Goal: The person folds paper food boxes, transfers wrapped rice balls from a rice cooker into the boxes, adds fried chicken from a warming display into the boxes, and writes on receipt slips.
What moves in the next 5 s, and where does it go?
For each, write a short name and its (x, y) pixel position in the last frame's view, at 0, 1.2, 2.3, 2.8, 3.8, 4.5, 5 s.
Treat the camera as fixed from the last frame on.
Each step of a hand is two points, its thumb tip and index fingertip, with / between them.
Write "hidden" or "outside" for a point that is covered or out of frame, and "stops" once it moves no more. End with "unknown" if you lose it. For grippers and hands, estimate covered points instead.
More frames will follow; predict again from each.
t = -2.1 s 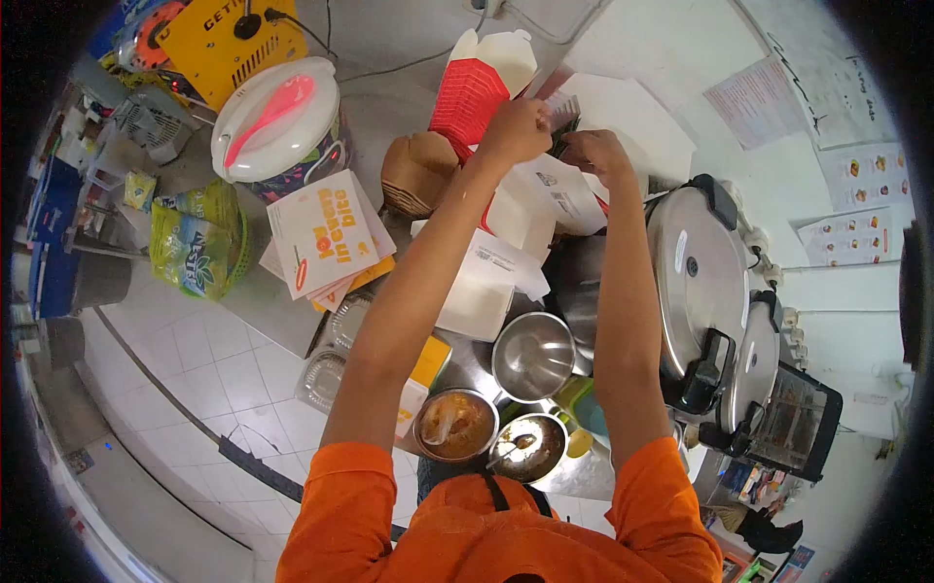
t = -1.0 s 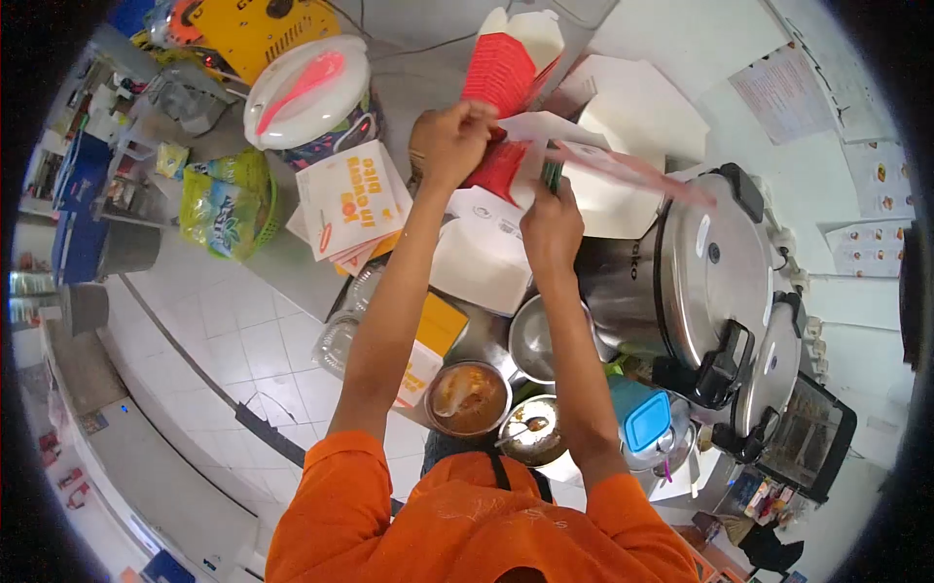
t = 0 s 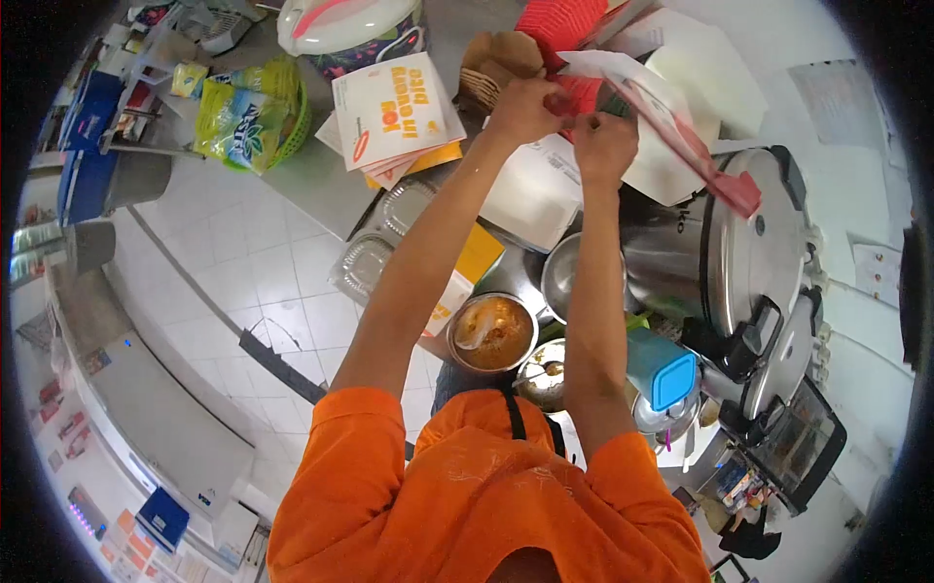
red Si Paman paper box: (579, 96) (582, 97) (616, 299) (637, 457) (658, 479) (600, 459) (585, 457)
green paper box with red lid: (664, 157) (643, 142) (742, 293) (725, 445) (720, 492) (670, 456) (650, 447)
stack of clear plastic clamshells: (379, 243) (379, 243) (379, 243) (379, 243) (399, 242) (402, 255) (408, 255)
left hand: (572, 121)/(563, 99) (549, 118)/(542, 110) (340, 291)/(330, 282) (346, 289)/(332, 279) (341, 267)/(339, 266) (356, 264)/(354, 261) (374, 261)/(358, 232)
right hand: (583, 113)/(594, 119) (564, 110)/(574, 116) (677, 339)/(672, 307) (655, 486)/(660, 464) (649, 527)/(662, 501) (606, 490)/(615, 475) (596, 479)/(603, 467)

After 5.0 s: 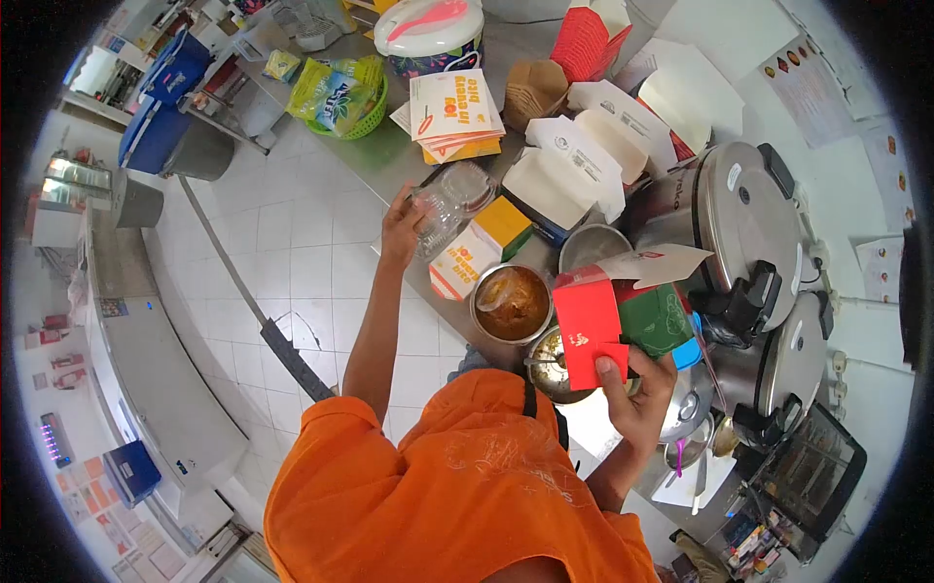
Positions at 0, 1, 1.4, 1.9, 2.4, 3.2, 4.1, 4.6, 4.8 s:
red Si Paman paper box: (590, 329) (565, 321) (566, 321) (549, 210) (537, 192) (537, 192) (537, 192) (538, 180) (560, 197)
green paper box with red lid: (654, 321) (631, 307) (631, 305) (601, 202) (547, 168) (547, 168) (547, 168) (553, 160) (583, 186)
clear plastic clamshell container: hidden hidden hidden hidden (434, 199) (453, 176) (559, 259) (560, 269) (582, 277)
stack of clear plastic clamshells: (450, 204) (441, 206) (442, 204) (443, 206) (416, 223) (425, 218) (426, 203) stops
left hand: (422, 204)/(412, 183) (400, 213)/(399, 198) (406, 203)/(401, 192) (406, 199)/(407, 196) (405, 198)/(412, 199) (394, 226)/(397, 227) (387, 218)/(382, 216) (506, 160)/(502, 148) (533, 153)/(537, 146)
right hand: (603, 361)/(609, 348) (581, 352)/(584, 337) (581, 350)/(586, 338) (520, 220)/(530, 218) (415, 194)/(420, 187) (429, 166)/(433, 162) (568, 190)/(571, 180) (527, 215)/(540, 208) (543, 224)/(551, 216)

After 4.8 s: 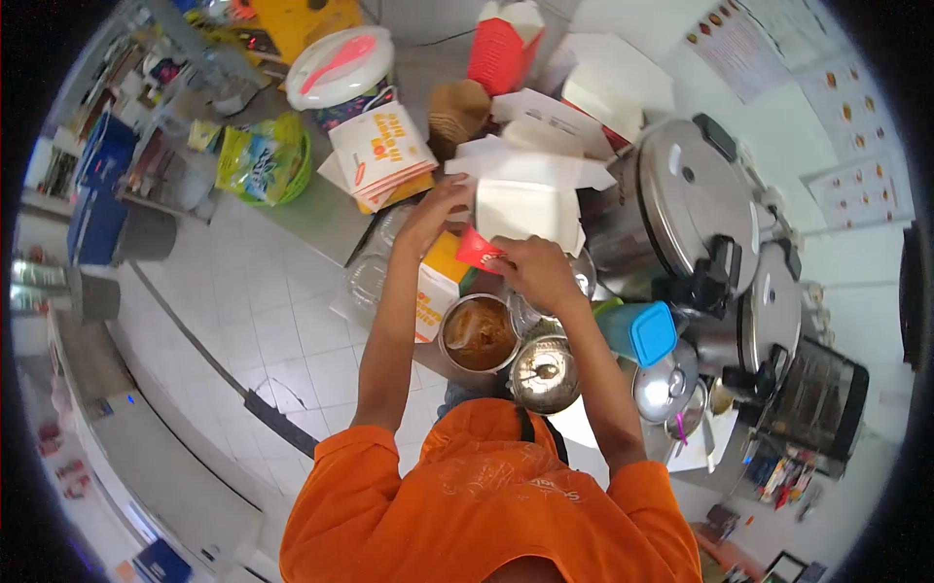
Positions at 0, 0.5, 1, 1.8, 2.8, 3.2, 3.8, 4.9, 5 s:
red Si Paman paper box: (504, 226) (547, 257) (702, 489) (722, 490) (745, 440) stops
green paper box with red lid: (525, 211) (570, 224) (720, 452) (736, 498) (760, 488) (768, 485) (769, 494) (729, 467) (729, 467)
clear plastic clamshell container: (543, 303) (656, 461) (704, 542) (729, 525) (755, 508) (770, 505) (769, 517) (762, 502) (765, 506)
left hand: (468, 189)/(470, 177) (465, 203)/(460, 194) (672, 447)/(671, 419) (738, 472)/(737, 468) (758, 508)/(775, 482) (768, 501)/(780, 485) (771, 507)/(787, 492) (742, 501)/(748, 490) (751, 514)/(757, 498)
right hand: (493, 261)/(499, 249) (540, 351)/(531, 339) (699, 556)/(703, 549) (748, 501)/(747, 500) (762, 493)/(760, 489) (776, 496)/(775, 491) (781, 499)/(778, 499) (771, 489)/(767, 489) (774, 492)/(771, 492)

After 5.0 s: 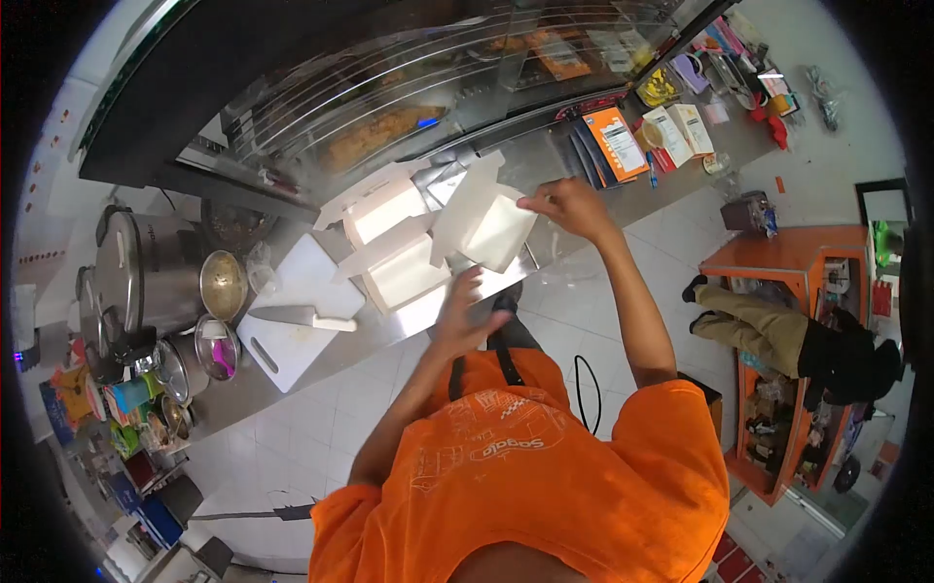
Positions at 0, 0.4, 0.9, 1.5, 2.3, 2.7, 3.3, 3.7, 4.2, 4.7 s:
clear plastic clamshell container: (562, 248) (569, 243) (540, 183) hidden hidden hidden hidden hidden (532, 173) (532, 173)
steel rice cooker lid: (91, 309) (91, 309) (91, 309) (91, 309) (74, 304) (68, 308) (84, 307) (90, 317) stops
rice ball in pink-printed wrapper: hidden hidden hidden hidden hidden (120, 317) (114, 406) (355, 316) (537, 153) (525, 158)
left hand: (502, 316)/(481, 273) (555, 229)/(549, 222) (381, 276)/(372, 260) (126, 411)/(128, 408) (51, 361)/(43, 360) (40, 348)/(35, 344) (64, 360)/(57, 361) (98, 388)/(94, 393) (200, 400)/(189, 399) (151, 382)/(142, 382)
right hand: (524, 209)/(544, 207) (583, 218)/(595, 206) (565, 169)/(573, 165) (260, 315)/(265, 314) (92, 350)/(93, 348) (121, 324)/(120, 318) (116, 421)/(109, 401) (386, 303)/(402, 275) (545, 149)/(562, 160) (536, 186)/(537, 185)

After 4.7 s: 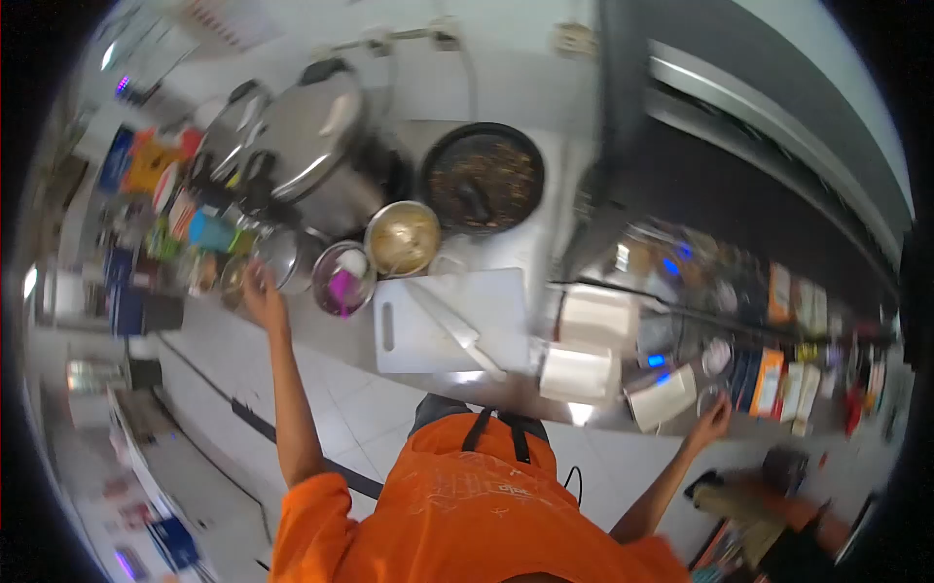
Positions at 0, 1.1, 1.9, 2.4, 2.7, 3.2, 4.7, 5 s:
steel rice cooker lid: (309, 131) hidden hidden (286, 65) (278, 72) (273, 79) (285, 62) (290, 59)
white rice ball: hidden (313, 199) (281, 186) (256, 176) (496, 355) (559, 366) stops
white rice ball: hidden (339, 198) (301, 188) (271, 181) (481, 363) (604, 392) hidden hidden
white rice ball: hidden hidden (347, 136) (347, 136) (347, 136) (347, 136) (344, 133) (229, 169)

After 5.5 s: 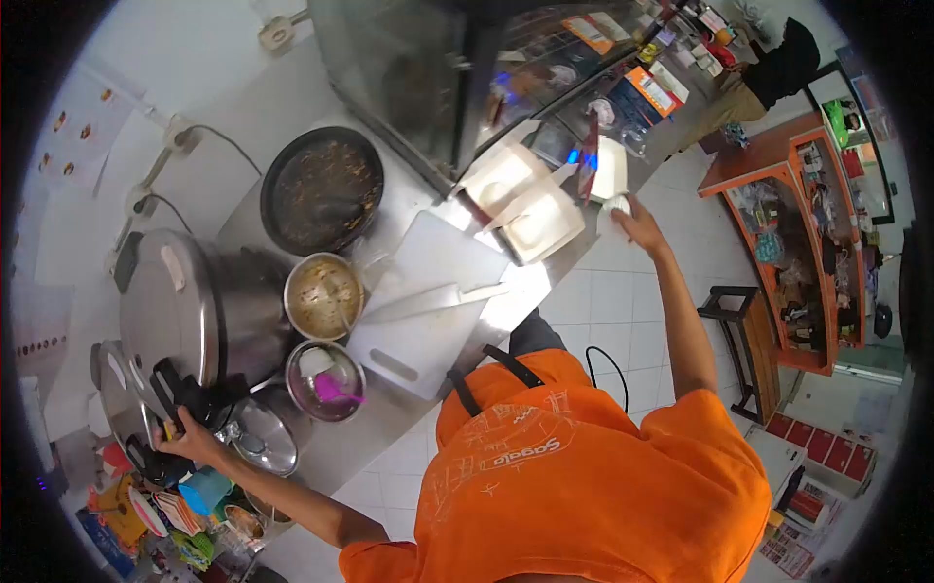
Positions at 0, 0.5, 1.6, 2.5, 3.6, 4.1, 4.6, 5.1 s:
white rice ball: (614, 213) (605, 179) hidden (602, 189) (602, 189) (602, 189) hidden hidden
clear plastic glove: (379, 274) (379, 274) (406, 276) (556, 163) (661, 71) (648, 57) (645, 92) (629, 111)
left hand: (172, 407)/(155, 422) (371, 352)/(360, 348) (422, 288)/(407, 285) (605, 160)/(604, 162) (704, 96)/(703, 94) (671, 100)/(671, 96) (669, 120)/(668, 121) (656, 143)/(655, 142)
right hand: (609, 212)/(615, 196) (606, 185)/(605, 165) (420, 269)/(420, 261) (581, 148)/(559, 145) (671, 100)/(659, 69) (671, 70)/(657, 48) (659, 78)/(636, 81) (643, 84)/(595, 96)

